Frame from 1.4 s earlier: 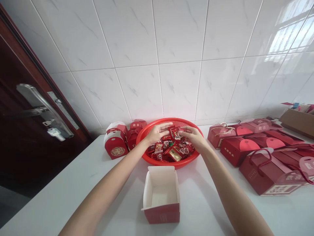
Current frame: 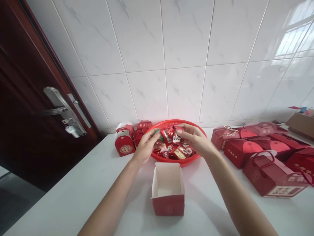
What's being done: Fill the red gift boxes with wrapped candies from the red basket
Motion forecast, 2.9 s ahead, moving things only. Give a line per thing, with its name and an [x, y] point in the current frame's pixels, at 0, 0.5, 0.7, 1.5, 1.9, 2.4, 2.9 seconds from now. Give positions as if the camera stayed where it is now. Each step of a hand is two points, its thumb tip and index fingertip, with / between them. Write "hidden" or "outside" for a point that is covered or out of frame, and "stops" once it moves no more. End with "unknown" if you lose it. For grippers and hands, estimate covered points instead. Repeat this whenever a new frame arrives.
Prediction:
red gift box with square emblem: [168, 191] [168, 191] [168, 191] [169, 205] [169, 204] [168, 203] [166, 199]
bunch of red wrapped candies: [174, 135] [166, 147] [171, 151] [170, 167] [167, 182] [167, 190] [163, 198]
green wrapped candy: [159, 135] [146, 147] [148, 154] [150, 189] [149, 189] [147, 187] [144, 188]
left hand: [164, 132]/[164, 134] [160, 145]/[155, 154] [162, 152]/[156, 162] [161, 220]/[157, 195] [160, 223]/[155, 194] [155, 218]/[154, 195] [157, 212]/[153, 196]
right hand: [177, 131]/[175, 131] [166, 146]/[165, 144] [171, 151]/[167, 147] [168, 170]/[163, 161] [172, 180]/[168, 180] [169, 184]/[163, 183] [171, 179]/[165, 185]

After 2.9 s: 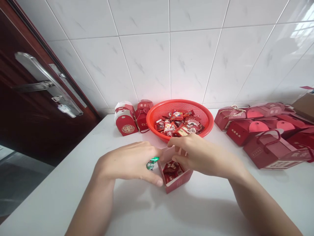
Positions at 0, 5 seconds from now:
green wrapped candy: [153, 163] [173, 165]
right hand: [179, 155]/[173, 160] [175, 153]/[176, 154]

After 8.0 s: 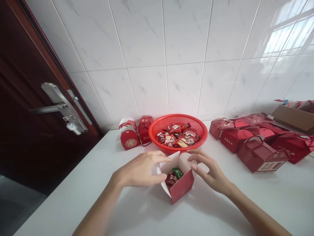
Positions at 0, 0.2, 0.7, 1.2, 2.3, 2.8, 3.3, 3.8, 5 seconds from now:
red gift box with square emblem: [177, 178] [177, 181] [179, 182] [176, 180] [176, 181] [178, 181] [181, 178] [185, 177] [246, 156]
left hand: [165, 176]/[173, 167] [165, 194]/[171, 179] [171, 188]/[178, 179] [173, 192]/[179, 177] [183, 186]/[177, 156] [186, 172]/[184, 162] [179, 160]/[180, 156] [185, 161]/[181, 158] [183, 169]/[183, 168]
right hand: [191, 164]/[188, 163] [194, 174]/[191, 173] [188, 170]/[187, 162] [187, 171]/[184, 160] [186, 177]/[179, 169] [187, 176]/[179, 169] [182, 187]/[178, 163] [185, 190]/[182, 166] [214, 173]/[208, 162]

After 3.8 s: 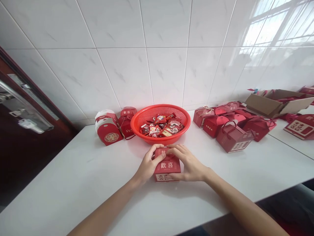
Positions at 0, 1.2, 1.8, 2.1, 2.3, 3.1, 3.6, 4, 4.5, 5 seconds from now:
red gift box with square emblem: [167, 165] [220, 139] [235, 137] stops
red gift box with round emblem and rope handles: [108, 129] [108, 129] [108, 129] [108, 129] [108, 129] [109, 129] [127, 162] [161, 168] [165, 161] [164, 161]
left hand: [167, 150]/[165, 148] [166, 158]/[167, 158] [167, 159]/[168, 159] [165, 159]/[167, 162] [157, 158]/[161, 163] [104, 132]/[104, 132] [113, 178]/[117, 182] [156, 185]/[162, 191] [156, 164]/[165, 167] [161, 126]/[162, 128]
right hand: [168, 178]/[165, 155] [196, 158]/[191, 149] [217, 148]/[216, 144] [194, 153]/[192, 151] [166, 187]/[166, 191] [153, 209]/[159, 214] [155, 186]/[157, 188] [169, 168]/[181, 171] [182, 150]/[187, 161] [180, 152]/[184, 166]

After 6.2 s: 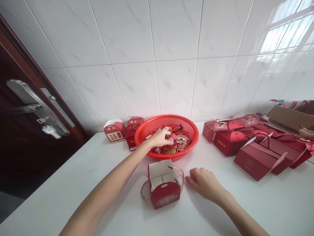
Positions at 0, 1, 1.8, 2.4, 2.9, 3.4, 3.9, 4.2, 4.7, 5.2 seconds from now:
dark red candy packet: [169, 137] [190, 156] [193, 162] [190, 165] [190, 165] [189, 166] [188, 167] [188, 165] [188, 166] [187, 167]
left hand: [175, 144]/[167, 141] [197, 155]/[191, 155] [161, 140]/[161, 140] [157, 145]/[162, 143] [159, 149]/[163, 151] [162, 151]/[160, 150] [165, 136]/[169, 136] [165, 139]/[170, 134] [160, 148]/[166, 145] [160, 152]/[161, 151]
right hand: [190, 175]/[197, 183] [188, 160]/[186, 162] [191, 157]/[189, 162] [189, 160]/[187, 165] [188, 160]/[186, 164] [187, 161]/[185, 164] [186, 162]/[185, 165] [187, 160]/[185, 164] [186, 161]/[184, 164] [185, 162]/[182, 163]

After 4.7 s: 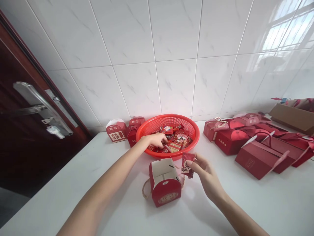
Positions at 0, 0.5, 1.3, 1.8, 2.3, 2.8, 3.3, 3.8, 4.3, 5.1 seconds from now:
dark red candy packet: [188, 165] [188, 166] [190, 162] [193, 156] [192, 157] [192, 157] [191, 159] stops
small red and yellow candy: hidden hidden [172, 132] [189, 144] [188, 145] [188, 148] [186, 150] stops
small red and white candy: hidden hidden hidden hidden hidden hidden hidden hidden [172, 134] [174, 146]
left hand: [161, 147]/[167, 144] [161, 151]/[162, 150] [176, 135]/[172, 138] [190, 152]/[187, 146] [193, 147]/[183, 153] [169, 141]/[174, 138] [171, 146]/[175, 139] [170, 148]/[172, 144] [175, 145]/[173, 140] [176, 144]/[175, 143]
right hand: [187, 159]/[185, 163] [186, 160]/[183, 161] [189, 156]/[186, 158] [196, 153]/[193, 152] [194, 153]/[190, 150] [195, 153]/[191, 153] [193, 154]/[190, 156] stops

